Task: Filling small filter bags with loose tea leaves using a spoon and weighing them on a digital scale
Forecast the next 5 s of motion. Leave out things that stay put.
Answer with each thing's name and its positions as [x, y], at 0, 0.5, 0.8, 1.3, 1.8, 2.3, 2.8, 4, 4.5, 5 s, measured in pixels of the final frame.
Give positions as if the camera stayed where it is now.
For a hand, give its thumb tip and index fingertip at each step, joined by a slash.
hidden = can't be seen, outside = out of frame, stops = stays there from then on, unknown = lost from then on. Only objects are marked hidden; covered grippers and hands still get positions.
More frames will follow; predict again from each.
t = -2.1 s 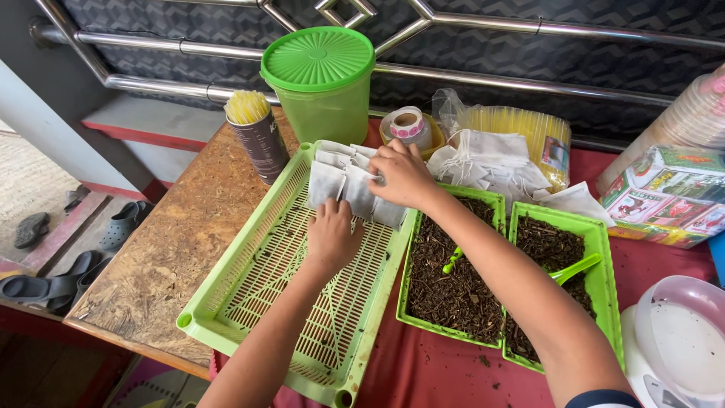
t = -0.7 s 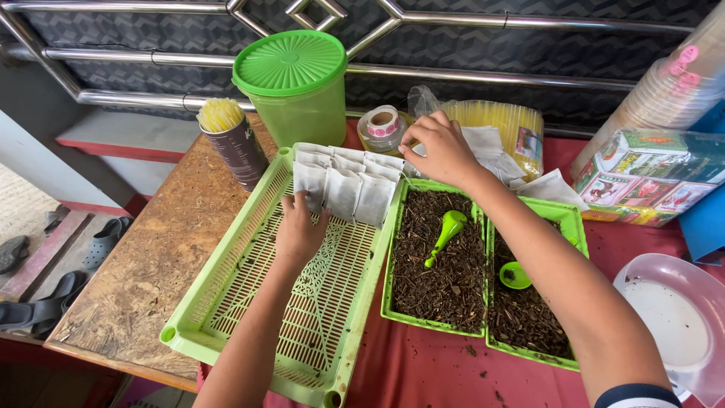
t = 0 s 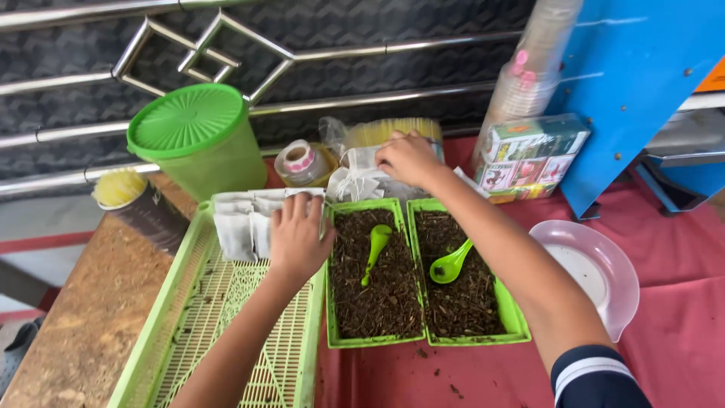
white drawstring filter bag: [365, 159] [375, 151] [379, 151] [423, 117] [499, 229] [515, 278] [524, 288] [519, 308] [505, 293] [504, 287]
left hand: [328, 228]/[320, 204] [358, 173]/[362, 167] [362, 169]/[360, 161] [380, 105]/[369, 113] [422, 188]/[422, 203] [443, 230]/[430, 225] [435, 247]/[429, 243] [450, 262]/[448, 252] [454, 266]/[453, 239] [440, 251]/[446, 246]
right hand: [380, 168]/[380, 167] [384, 169]/[382, 164] [379, 171]/[381, 161] [418, 105]/[434, 80] [434, 216]/[438, 199] [450, 235]/[449, 232] [445, 254]/[445, 238] [468, 245]/[467, 237] [465, 244]/[471, 235] [467, 242]/[474, 236]

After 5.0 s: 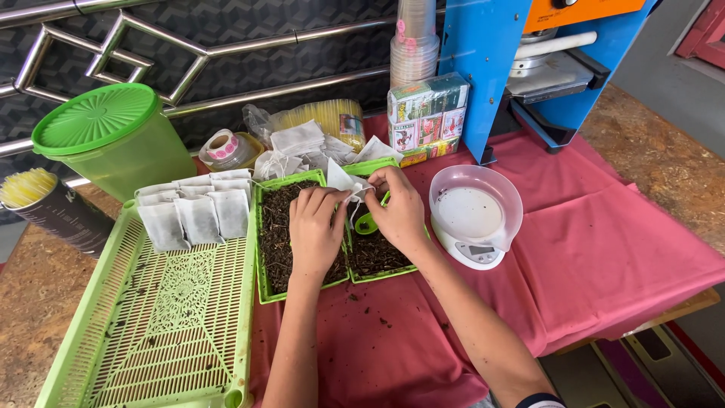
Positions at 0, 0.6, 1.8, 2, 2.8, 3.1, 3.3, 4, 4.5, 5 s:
white drawstring filter bag: [346, 184] [351, 183] [296, 197] [310, 205] [317, 204] [319, 205] [323, 205] [290, 198] [284, 203] [313, 207]
green plastic spoon: [368, 221] [368, 221] [373, 222] [373, 213] [370, 180] [355, 187] [354, 201] [363, 204] [366, 203] [359, 204]
left hand: [344, 200]/[348, 195] [347, 179]/[346, 175] [290, 201]/[292, 192] [310, 206]/[311, 199] [313, 202]/[315, 200] [315, 203]/[317, 201] [317, 204]/[321, 201] [279, 196]/[282, 188] [274, 199]/[273, 195] [309, 199]/[313, 190]
right hand: [370, 191]/[373, 184] [359, 185]/[359, 178] [390, 209]/[388, 207] [388, 205]/[390, 200] [387, 198]/[376, 185] [373, 201]/[360, 190] [363, 200]/[352, 196] [370, 191]/[371, 185] [375, 188]/[372, 180] [368, 202]/[361, 191]

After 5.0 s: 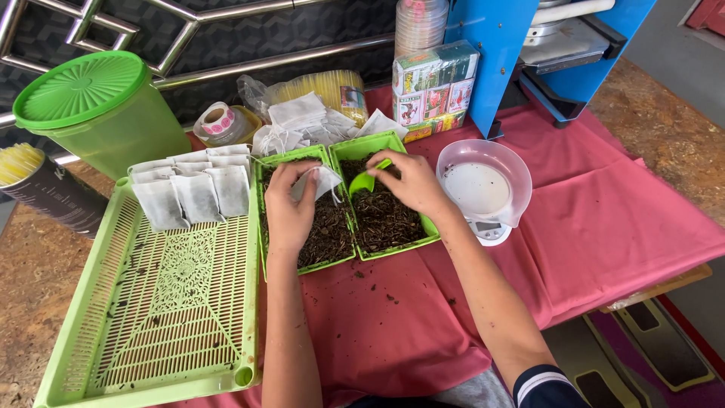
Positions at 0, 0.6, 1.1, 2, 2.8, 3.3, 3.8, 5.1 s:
white drawstring filter bag: [319, 181] [333, 192] [339, 193] [351, 186] [353, 190] [335, 188] [334, 184] [345, 187]
green plastic spoon: [367, 178] [379, 178] [394, 168] [391, 161] [372, 168] [358, 166] [374, 166] [402, 157]
left hand: [314, 173]/[319, 164] [324, 186]/[336, 178] [334, 189]/[341, 184] [359, 180]/[358, 167] [370, 199]/[353, 165] [355, 182]/[328, 148] [350, 182]/[328, 149] [355, 196]/[342, 154]
right hand: [374, 177]/[367, 166] [375, 173]/[376, 182] [399, 146]/[394, 159] [400, 144]/[391, 157] [369, 162]/[365, 163] [371, 161]/[361, 155] [382, 179]/[374, 167] [423, 132]/[413, 152]

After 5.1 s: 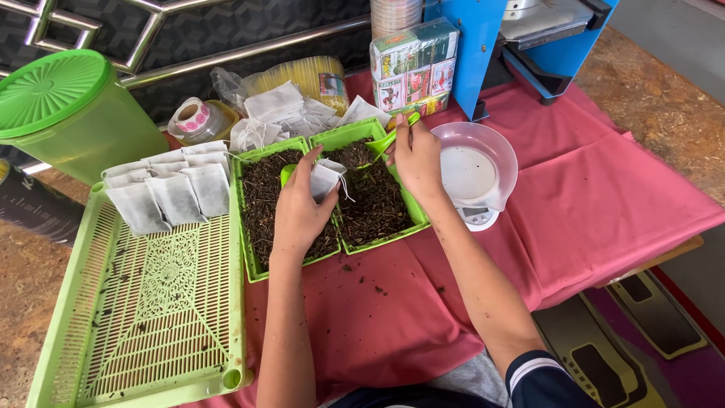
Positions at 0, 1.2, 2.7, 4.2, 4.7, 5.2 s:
white drawstring filter bag: [325, 178] [308, 177] [315, 176] [308, 176] [302, 179] [302, 180]
green plastic spoon: [383, 144] [314, 160] [361, 161] [314, 150] [303, 162] [329, 138]
left hand: [336, 187]/[319, 144] [327, 181]/[291, 137] [328, 184]/[300, 139] [324, 179]/[293, 139] [319, 172]/[285, 137] [305, 167]/[280, 139]
right hand: [402, 116]/[394, 138] [338, 168]/[326, 154] [377, 133]/[374, 152] [355, 139]/[337, 139] [345, 157]/[326, 149] [367, 136]/[352, 113]

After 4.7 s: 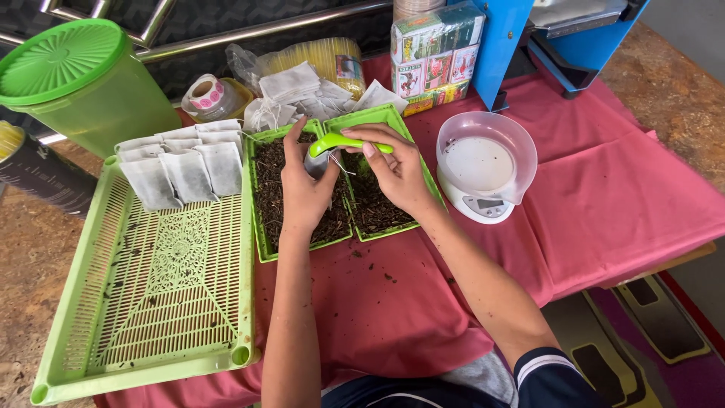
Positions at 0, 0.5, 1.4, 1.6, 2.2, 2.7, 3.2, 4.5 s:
white drawstring filter bag: [318, 163] [318, 165] [328, 164] [340, 147] [338, 153] [344, 149] [346, 153] [335, 161]
green plastic spoon: [342, 141] [366, 115] [375, 174] stops
left hand: [336, 158]/[303, 120] [321, 152]/[298, 122] [309, 141]/[308, 110] [331, 148]/[326, 134] [323, 148]/[325, 151] [325, 149]/[329, 151] stops
right hand: [365, 143]/[346, 134] [388, 122]/[374, 98] [335, 177]/[330, 170] [345, 161]/[346, 148] [360, 143]/[356, 139] [369, 133]/[365, 134] [369, 134]/[363, 137] [345, 162]/[340, 146]

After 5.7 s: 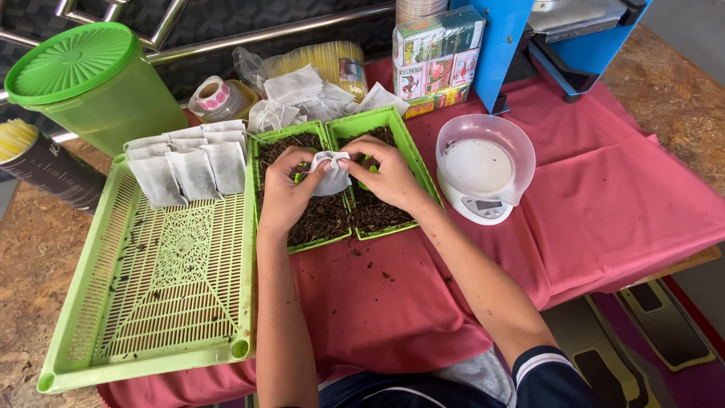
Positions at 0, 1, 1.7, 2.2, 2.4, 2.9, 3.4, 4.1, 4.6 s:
right hand: [342, 160]/[337, 154] [346, 150]/[340, 144] [343, 162]/[340, 156] [346, 163]/[346, 163] [345, 163]/[345, 164] [344, 165]/[345, 166] [346, 166]/[347, 167] [347, 167]/[345, 165] [348, 158]/[345, 154]

